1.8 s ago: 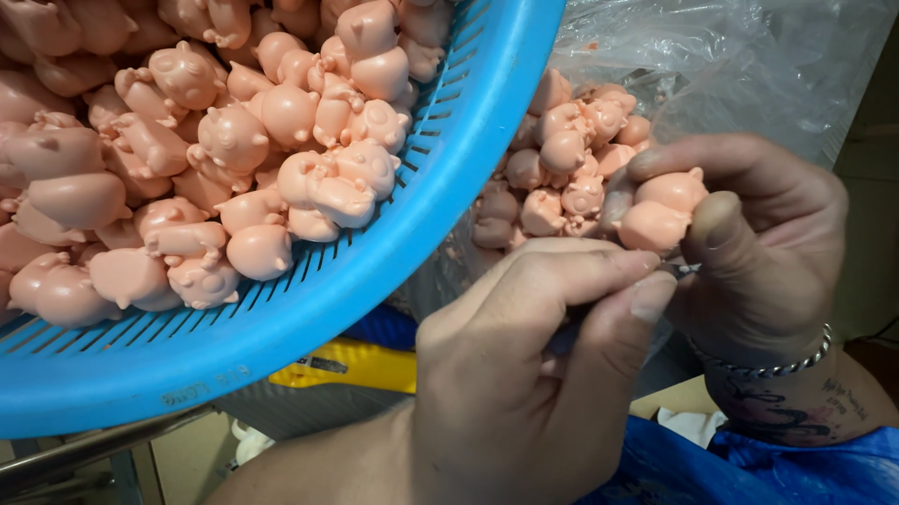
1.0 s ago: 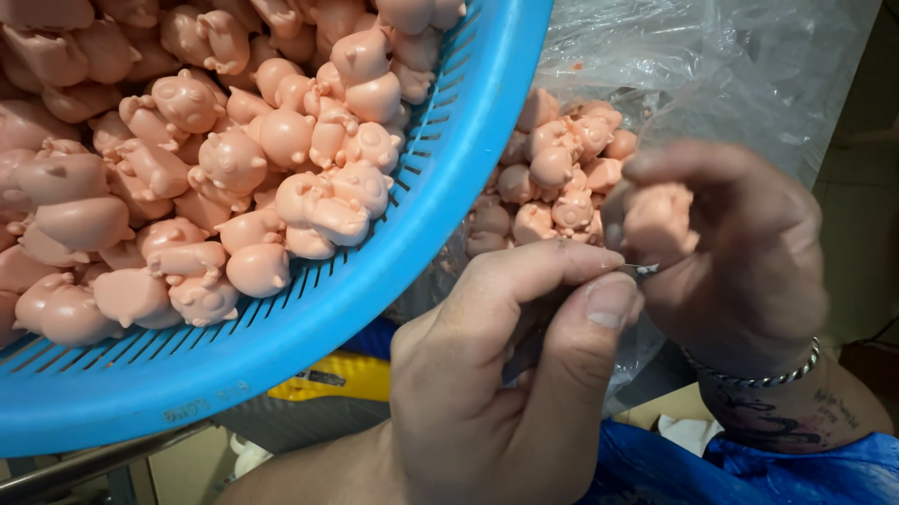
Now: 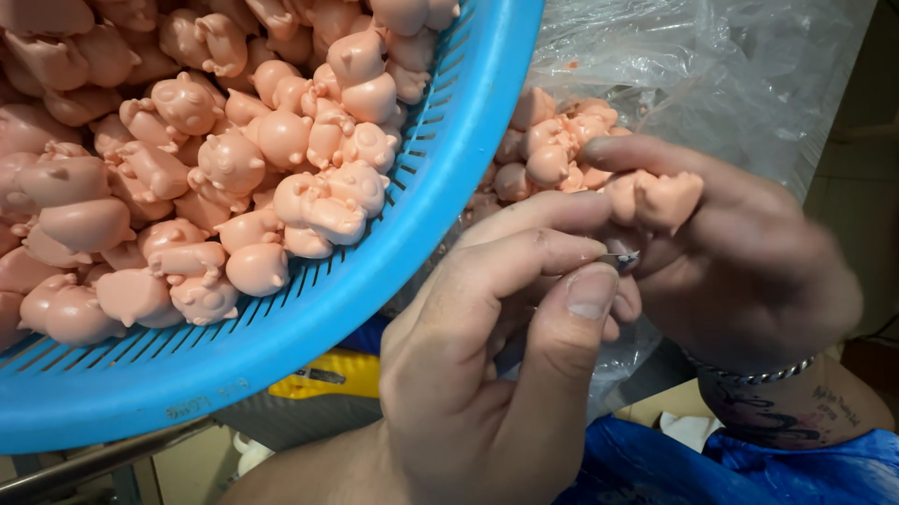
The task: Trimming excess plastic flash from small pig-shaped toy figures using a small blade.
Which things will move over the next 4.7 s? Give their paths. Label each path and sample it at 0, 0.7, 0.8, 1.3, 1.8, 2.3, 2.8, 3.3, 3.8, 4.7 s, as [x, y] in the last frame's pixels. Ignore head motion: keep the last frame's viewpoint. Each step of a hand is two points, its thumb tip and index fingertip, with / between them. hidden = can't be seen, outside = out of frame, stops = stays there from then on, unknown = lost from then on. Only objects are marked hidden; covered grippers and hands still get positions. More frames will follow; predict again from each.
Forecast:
small metal blade: [620, 258] [640, 284] [637, 279] [645, 289] [635, 275] [647, 288] [654, 275] [691, 302] [693, 301] [686, 290]
pink toy pig: [656, 201] [668, 221] [671, 220] [671, 236] [661, 242] [696, 266] [698, 255] [712, 248] [704, 259] [690, 251]
left hand: [597, 286]/[590, 247] [606, 313]/[592, 274] [614, 307]/[594, 271] [615, 315]/[596, 277] [601, 300]/[596, 258] [616, 314]/[596, 281] [634, 310]/[629, 273] [701, 327]/[696, 303] [699, 320]/[699, 297] [683, 318]/[688, 290]
right hand: [689, 211]/[598, 155] [694, 267]/[603, 191] [714, 253]/[609, 185] [684, 260]/[655, 225] [694, 286]/[617, 196] [663, 305]/[676, 216] [740, 264]/[687, 212] [834, 175]/[651, 228] [809, 201]/[656, 239] [797, 186]/[641, 239]

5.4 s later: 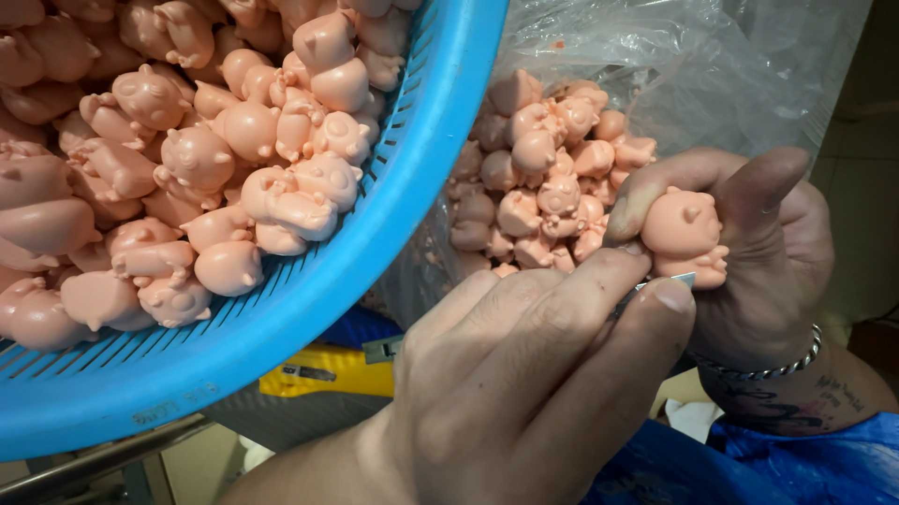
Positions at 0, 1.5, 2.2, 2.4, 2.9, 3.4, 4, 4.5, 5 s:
small metal blade: [671, 281] [620, 286] [641, 260] [638, 294] [609, 307] [617, 296] [623, 298] [585, 338] [600, 355]
pink toy pig: [684, 238] [672, 239] [676, 233] [689, 234] [685, 259] [675, 252] [644, 267] [660, 238] [666, 245]
left hand: [677, 311]/[681, 284] [665, 265]/[666, 267] [657, 290]/[668, 267] [681, 311]/[689, 290] [678, 333]/[687, 311] [666, 298]/[659, 288] [631, 303]/[623, 251] [647, 365]/[599, 282] [646, 334]/[646, 290]
right hand: [799, 167]/[636, 228] [764, 155]/[621, 224] [751, 141]/[613, 212] [779, 146]/[627, 209] [786, 182]/[631, 246] [763, 165]/[627, 240] [674, 191]/[591, 240] [710, 139]/[602, 229] [730, 198]/[647, 218]

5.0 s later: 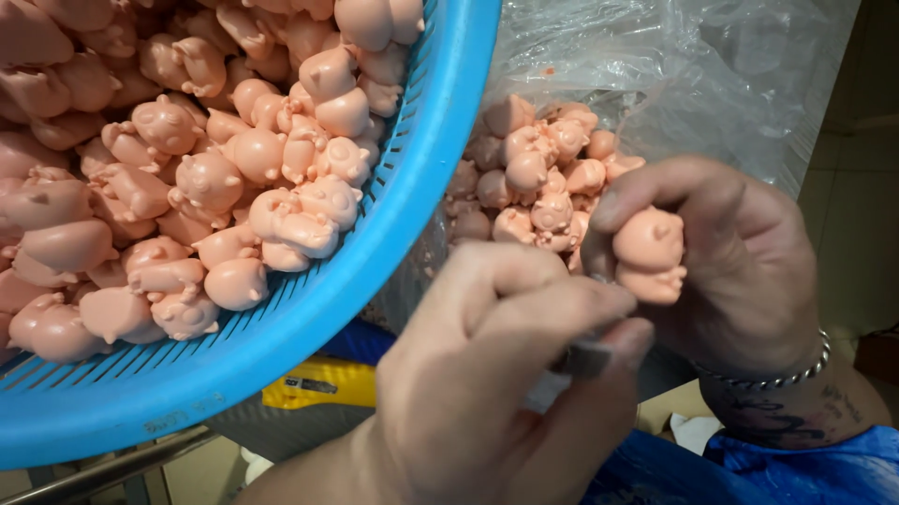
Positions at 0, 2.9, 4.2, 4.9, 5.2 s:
small metal blade: [583, 359] [454, 343] [499, 312] [573, 282] [581, 269]
pink toy pig: hidden hidden hidden [613, 253] [648, 222]
handful of pink toy pigs: hidden hidden [630, 322] [700, 231] [717, 214]
left hand: [626, 339]/[622, 298] [523, 335]/[531, 276] [556, 288]/[532, 252] [609, 326]/[569, 219] [561, 298]/[565, 242]

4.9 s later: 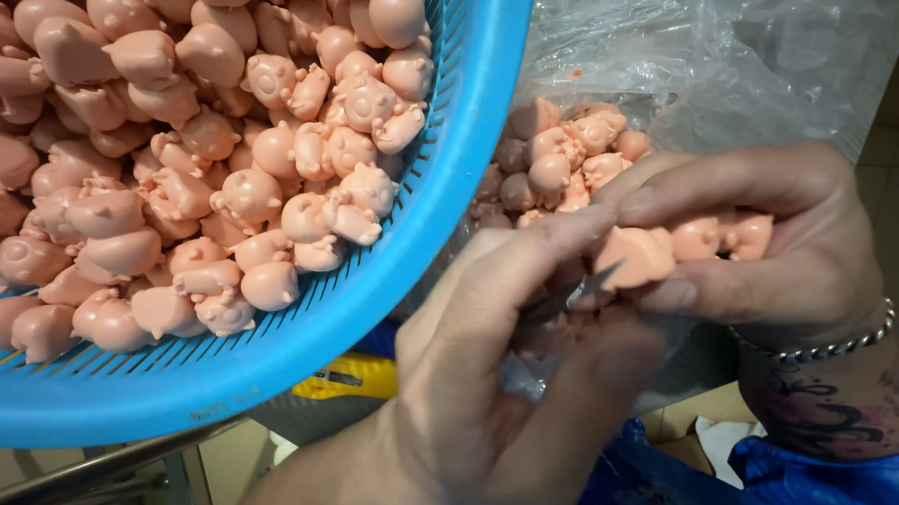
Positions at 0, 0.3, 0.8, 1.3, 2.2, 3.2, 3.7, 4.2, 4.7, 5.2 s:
small metal blade: [593, 285] [600, 273] [585, 273] [586, 270] [584, 271] [616, 282] [591, 277] [568, 271] [599, 292] [582, 271]
pink toy pig: [634, 257] [669, 226] [644, 241] [652, 244] [643, 236] [645, 227] [640, 211] [629, 249] [637, 252] [641, 252]
handful of pink toy pigs: [722, 236] [740, 219] [713, 238] [712, 245] [701, 248] [707, 246] [720, 237] hidden hidden hidden
left hand: [627, 328]/[589, 225] [581, 300]/[585, 247] [574, 294]/[561, 256] [568, 296]/[556, 266] [572, 292]/[561, 267] [597, 309]/[586, 274] [653, 374]/[638, 347] [550, 301]/[552, 254] [573, 317]/[572, 279] [563, 298]/[563, 267]
right hand: [671, 310]/[642, 218] [709, 262]/[656, 186] [654, 259]/[635, 206] [644, 269]/[643, 216] [643, 266]/[644, 202] [646, 259]/[643, 194] [654, 242]/[638, 169] [692, 277]/[659, 194] [689, 285]/[670, 216] [671, 288]/[675, 225]

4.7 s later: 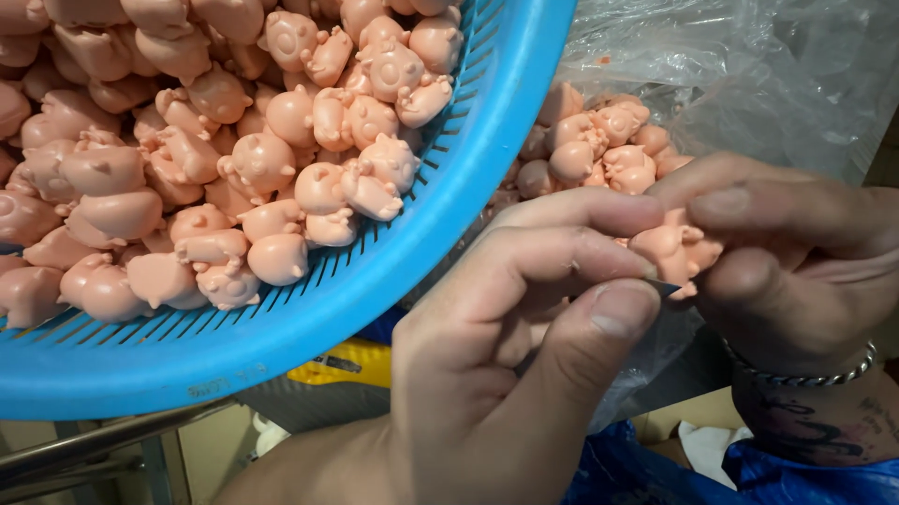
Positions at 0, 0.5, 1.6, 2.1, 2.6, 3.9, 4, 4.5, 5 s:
small metal blade: [660, 288] [638, 265] [647, 272] [630, 258] [627, 257] [648, 276] [668, 288] [651, 285] [643, 266]
pink toy pig: [676, 251] [679, 252] [675, 246] [666, 249] [663, 247] [668, 242] [672, 236] [696, 251] [665, 236]
handful of pink toy pigs: hidden hidden hidden [773, 261] [773, 261] [775, 254] [780, 248] [769, 237] [762, 251]
left hand: [629, 312]/[629, 272] [615, 292]/[615, 259] [623, 291]/[624, 260] [610, 279]/[610, 243] [606, 278]/[607, 242] [634, 301]/[630, 269] [641, 311]/[637, 274] [634, 311]/[624, 264] [622, 288]/[618, 247]
right hand: [729, 288]/[716, 215] [706, 291]/[723, 224] [694, 287]/[708, 219] [680, 288]/[697, 225] [681, 286]/[696, 221] [686, 281]/[707, 213] [691, 282]/[718, 210] [732, 289]/[738, 168] [696, 286]/[714, 210]

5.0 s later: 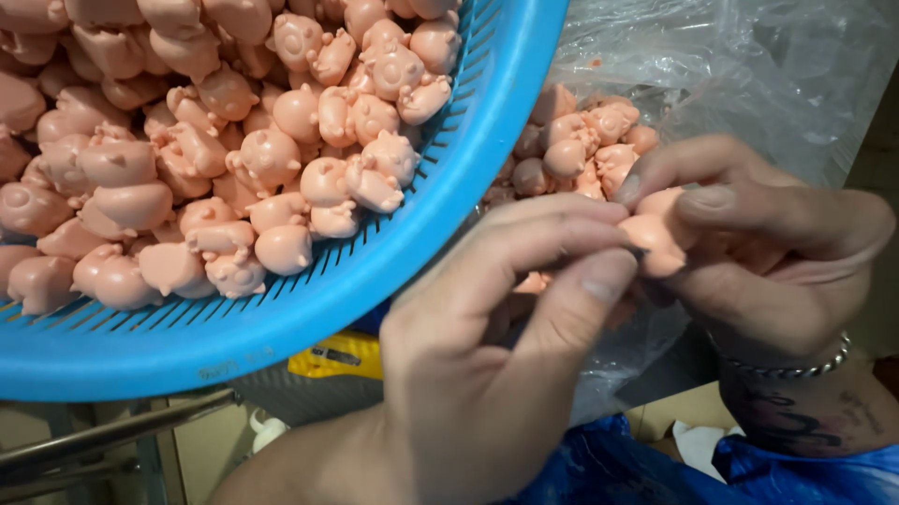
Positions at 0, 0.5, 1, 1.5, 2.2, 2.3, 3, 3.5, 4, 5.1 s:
small metal blade: [635, 252] [620, 255] [621, 252] [624, 258] [616, 252] [625, 259] [620, 255] [624, 268] stops
handful of pink toy pigs: [747, 246] [741, 259] [735, 262] [732, 266] hidden hidden hidden hidden hidden hidden
left hand: [615, 273]/[611, 235] [596, 281]/[601, 242] [601, 273]/[603, 240] [604, 275]/[596, 246] [597, 271]/[597, 243] [602, 276]/[600, 247] [599, 269]/[598, 243] [601, 278]/[599, 252] stops
right hand: [686, 281]/[702, 206] [642, 281]/[683, 221] [643, 282]/[678, 222] [639, 279]/[675, 221] [634, 275]/[675, 224] [639, 272]/[676, 220] [645, 276]/[676, 227] [646, 251]/[675, 219] [644, 268]/[672, 221] [648, 263]/[668, 218]

